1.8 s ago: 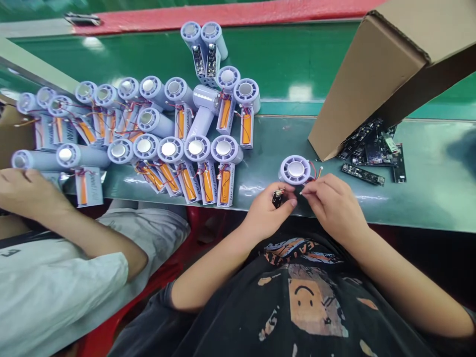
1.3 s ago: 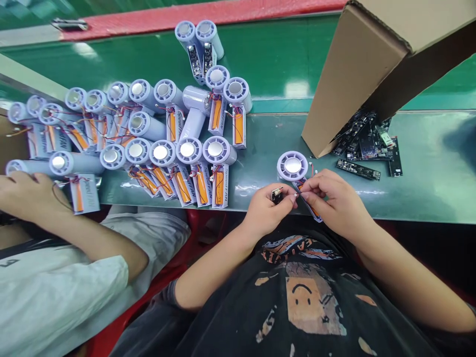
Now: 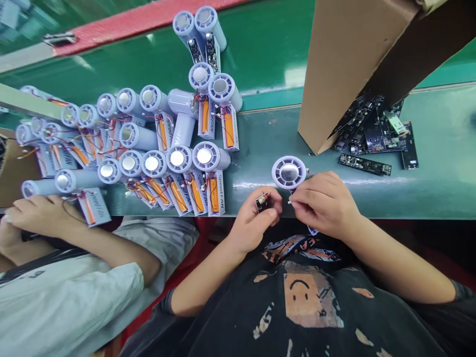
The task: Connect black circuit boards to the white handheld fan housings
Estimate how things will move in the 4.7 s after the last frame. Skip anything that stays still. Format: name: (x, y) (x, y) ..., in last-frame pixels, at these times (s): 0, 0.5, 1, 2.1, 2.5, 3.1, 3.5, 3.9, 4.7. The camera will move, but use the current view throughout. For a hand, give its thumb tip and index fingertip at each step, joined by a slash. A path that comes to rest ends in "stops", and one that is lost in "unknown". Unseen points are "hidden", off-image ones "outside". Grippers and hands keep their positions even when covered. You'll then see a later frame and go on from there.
black circuit board: (262, 202) (269, 204) (275, 203) hidden hidden hidden (270, 210) (277, 202) (270, 209)
left hand: (279, 208)/(278, 201) (267, 204)/(277, 194) (268, 204)/(281, 193) (267, 209)/(285, 200) (268, 211)/(290, 202) (286, 209)/(292, 202) (283, 205)/(286, 204) (281, 203)/(279, 195) (284, 206)/(285, 218)
right hand: (294, 198)/(292, 204) (284, 196)/(288, 206) (284, 196)/(290, 209) (310, 191)/(304, 190) (302, 192)/(306, 181) (292, 203)/(291, 207) (293, 203)/(288, 205) (291, 198)/(289, 205) (293, 201)/(291, 208)

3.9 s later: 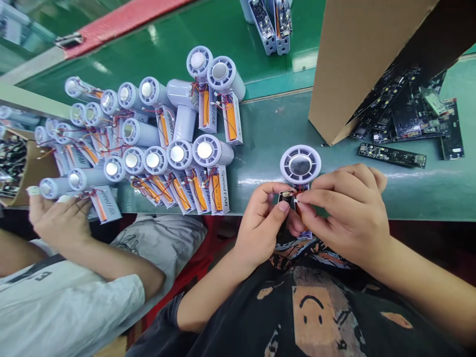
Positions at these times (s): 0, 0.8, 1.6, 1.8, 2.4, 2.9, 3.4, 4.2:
white handheld fan housing: (300, 179) (301, 184) (302, 177) (301, 177) (301, 185) (301, 182) (302, 175) (305, 170)
black circuit board: (286, 201) (277, 209) (285, 197) (285, 196) (280, 198) (278, 204) (285, 197) (316, 209)
left hand: (290, 202)/(288, 193) (294, 206)/(295, 219) (288, 201)/(286, 191) (288, 201)/(287, 190) (282, 200)/(285, 187) (289, 201)/(291, 206) (287, 200)/(288, 191) (319, 259)/(310, 189)
right hand: (302, 196)/(300, 204) (305, 200)/(302, 209) (300, 189)/(304, 205) (299, 189)/(303, 204) (320, 198)/(312, 188) (298, 199)/(294, 204) (297, 191)/(297, 202) (298, 226)/(311, 231)

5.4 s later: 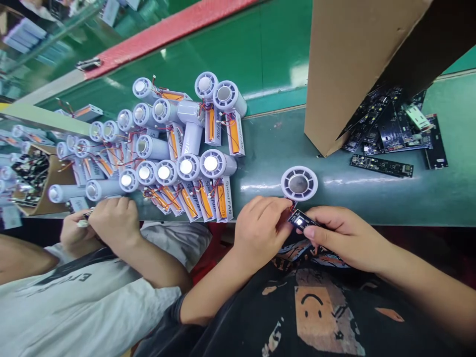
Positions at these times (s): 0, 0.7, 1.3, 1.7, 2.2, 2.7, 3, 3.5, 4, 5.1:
white handheld fan housing: (299, 192) (293, 194) (298, 194) (301, 195) (299, 193) (299, 190) (295, 192) (299, 199) (296, 208) (304, 212)
black circuit board: (302, 221) (317, 233) (356, 254) (356, 262) (348, 257) (348, 301) outside (339, 329) (330, 254) (335, 231)
left hand: (290, 213)/(294, 209) (291, 198)/(281, 181) unknown
right hand: (301, 229)/(310, 243) (304, 218)/(311, 227) (309, 214)/(310, 217) (307, 210)/(310, 215) (304, 197)/(306, 207) (304, 201)/(308, 209) (305, 215)/(315, 206) (307, 216)/(316, 203) (326, 212)/(319, 197) (333, 231)/(326, 217)

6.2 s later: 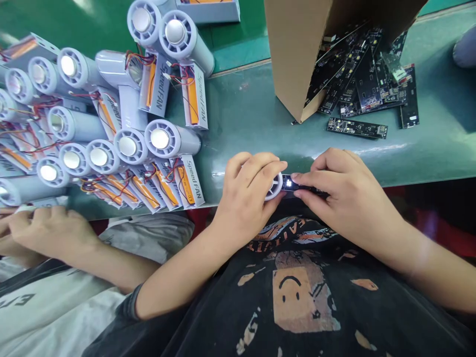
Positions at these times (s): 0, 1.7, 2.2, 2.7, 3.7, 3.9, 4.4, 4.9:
white handheld fan housing: (277, 186) outside outside stops
black circuit board: (297, 183) outside outside stops
white handheld fan housing: (190, 8) (190, 8) (190, 8) (206, 37) (272, 154) (272, 154) (248, 156) (254, 140)
black circuit board: (357, 128) (357, 128) (357, 128) (357, 128) (282, 218) (261, 220) (226, 183) (255, 176)
left hand: (281, 185)/(288, 168) (256, 192)/(260, 156) (211, 44)/(224, 44) unknown
right hand: (299, 188)/(289, 182) (474, 153)/outside unknown

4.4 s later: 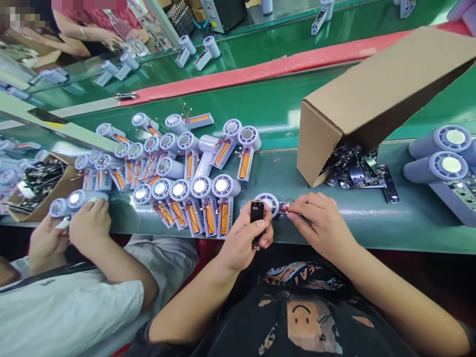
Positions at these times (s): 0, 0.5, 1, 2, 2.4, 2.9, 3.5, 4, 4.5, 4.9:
white handheld fan housing: (278, 207) (285, 201) (289, 208) (287, 208) (292, 209) (293, 211) (289, 214) (290, 217) (290, 212) (290, 210)
black circuit board: (257, 223) (277, 221) (246, 217) (272, 223) (270, 232) (290, 228) (274, 232) (267, 209) (272, 226) (280, 230)
left hand: (269, 221)/(266, 213) (278, 215)/(292, 212) (242, 230)/(249, 243) (270, 225)/(278, 227) (284, 237)/(282, 227) (288, 225)/(295, 224) (286, 234)/(287, 232) (285, 213)/(277, 215) (282, 227)/(282, 226) (287, 229)/(290, 227)
right hand: (290, 214)/(284, 212) (297, 219)/(293, 228) (294, 217)/(288, 221) (289, 215)/(283, 218) (304, 201)/(301, 195) (322, 217)/(316, 221) (291, 229)/(289, 233) (299, 236)/(287, 231) (296, 229)/(293, 229) (292, 225)/(288, 231)

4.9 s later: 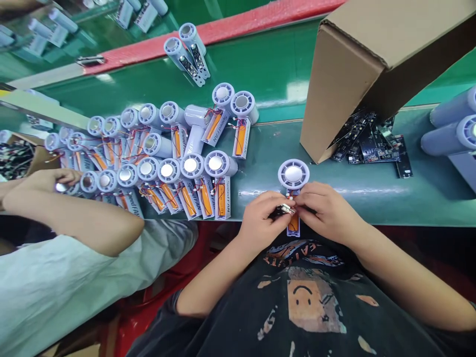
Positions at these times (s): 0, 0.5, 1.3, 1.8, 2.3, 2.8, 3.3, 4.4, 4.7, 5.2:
black circuit board: (282, 210) (270, 201) (272, 209) (275, 220) (282, 209) (276, 213) (281, 208) (286, 210) (274, 212) hidden
left hand: (290, 209)/(294, 206) (290, 199)/(284, 202) (289, 206)/(288, 206) (282, 227)/(290, 215) (281, 209)/(292, 198) (279, 214)/(288, 206) (279, 210)/(288, 200) (284, 217)/(293, 204) (275, 214)/(281, 200) (278, 222)/(289, 216)
right hand: (295, 205)/(291, 210) (292, 199)/(286, 202) (294, 201)/(292, 206) (292, 203)/(292, 208) (299, 203)/(295, 206) (295, 203)/(292, 207) (292, 204)/(297, 218) (290, 205)/(292, 213) (292, 223)/(294, 221) (292, 204)/(283, 201)

